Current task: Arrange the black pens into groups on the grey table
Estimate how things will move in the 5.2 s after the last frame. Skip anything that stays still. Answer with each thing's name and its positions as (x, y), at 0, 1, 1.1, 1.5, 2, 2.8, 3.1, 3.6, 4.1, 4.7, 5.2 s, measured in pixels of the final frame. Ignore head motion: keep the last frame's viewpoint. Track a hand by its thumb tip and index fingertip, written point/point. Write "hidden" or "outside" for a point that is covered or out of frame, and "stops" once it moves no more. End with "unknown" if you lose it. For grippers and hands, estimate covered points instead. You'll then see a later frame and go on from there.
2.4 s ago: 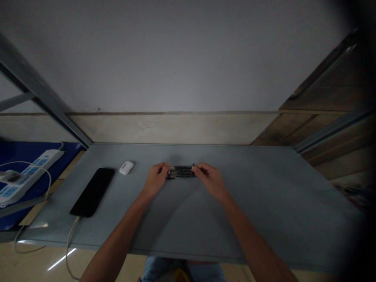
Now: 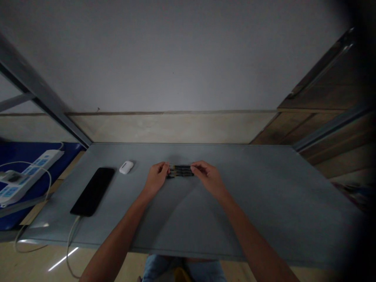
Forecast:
left hand: (168, 163)/(168, 173) (169, 163)/(168, 174) (169, 163)/(168, 174) (169, 163)/(168, 173) (170, 164)/(169, 174) (169, 163)/(169, 173) (169, 163)/(169, 173) (169, 163)/(169, 173) (170, 164)/(169, 175) (170, 164)/(169, 175) (182, 176)/(179, 178)
right hand: (192, 167)/(190, 168) (193, 165)/(190, 173) (193, 165)/(191, 174) (193, 166)/(191, 172) (193, 166)/(191, 174) (192, 166)/(189, 170) (191, 167)/(189, 168) (191, 167)/(189, 169) (192, 167)/(189, 168) (193, 166)/(191, 174) (198, 161)/(198, 170)

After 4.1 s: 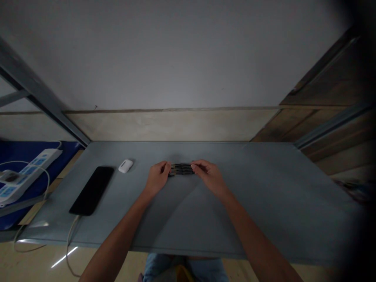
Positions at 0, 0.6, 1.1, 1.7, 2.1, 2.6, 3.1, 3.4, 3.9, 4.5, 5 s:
black pen: (181, 165) (181, 166) (183, 167) (183, 167) (185, 169) (185, 167) (182, 167) (183, 167) (186, 166) (185, 168) (184, 175)
left hand: (170, 162)/(169, 173) (170, 162)/(169, 173) (182, 174)/(180, 176) (181, 173)/(179, 175) (183, 174)/(182, 177) (180, 171)/(179, 171) (179, 171)/(178, 171) (180, 171)/(179, 171) (180, 171)/(179, 171) (182, 174)/(182, 173) (184, 179)/(181, 177)
right hand: (192, 165)/(190, 166) (193, 164)/(191, 172) (199, 159)/(199, 168) (196, 162)/(194, 166) (189, 169)/(188, 174) (199, 168)/(195, 162) (203, 164)/(202, 165) (197, 162)/(195, 160) (196, 163)/(194, 162) (191, 169)/(189, 167) (185, 177)/(182, 173)

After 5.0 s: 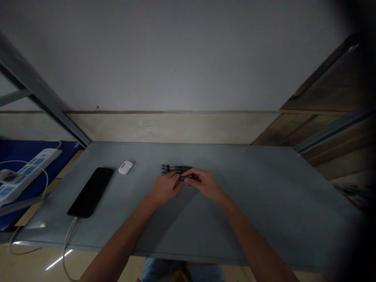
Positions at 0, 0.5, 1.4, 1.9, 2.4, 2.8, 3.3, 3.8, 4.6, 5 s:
black pen: (184, 178) (186, 174) (186, 177) (187, 178) (187, 178) (187, 178) (186, 178) (170, 175) (196, 172) (212, 175)
left hand: (185, 181)/(181, 179) (184, 177)/(183, 177) (186, 181)/(183, 177) (187, 182)/(185, 180) (188, 183)/(187, 179) (188, 182)/(186, 179) (186, 181)/(185, 180) (170, 162)/(174, 168) (193, 184)/(190, 183) (197, 191)/(191, 199)
right hand: (185, 179)/(182, 176) (188, 174)/(187, 178) (188, 175)/(192, 185) (187, 175)/(192, 185) (187, 176)/(193, 186) (188, 176)/(194, 186) (188, 173)/(194, 186) (177, 186)/(172, 181) (204, 160)/(195, 169) (225, 156)/(219, 170)

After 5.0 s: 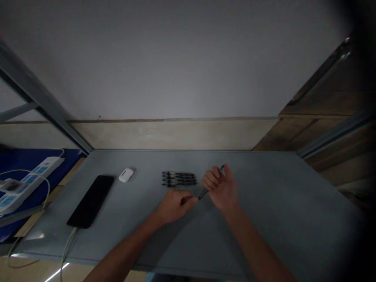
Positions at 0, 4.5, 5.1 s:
right hand: (224, 164)/(218, 178) (232, 167)/(231, 180) (233, 168)/(231, 180)

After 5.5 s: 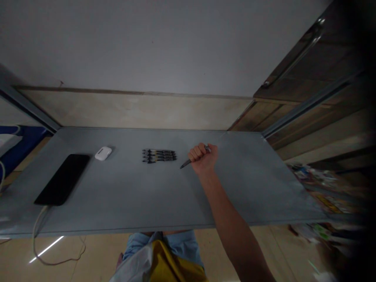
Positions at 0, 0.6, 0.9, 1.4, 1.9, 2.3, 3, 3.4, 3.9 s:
black pen: (195, 157) (196, 156) (196, 154) (195, 156) (193, 157) (194, 155) (192, 155) (191, 152) (184, 155)
right hand: (207, 142)/(206, 153) (209, 141)/(207, 153) (209, 141)/(206, 153) (206, 141)/(205, 153) (204, 142)/(203, 153) (207, 140)/(203, 152) (206, 139)/(202, 150) (204, 137)/(202, 147) (191, 138)/(186, 145)

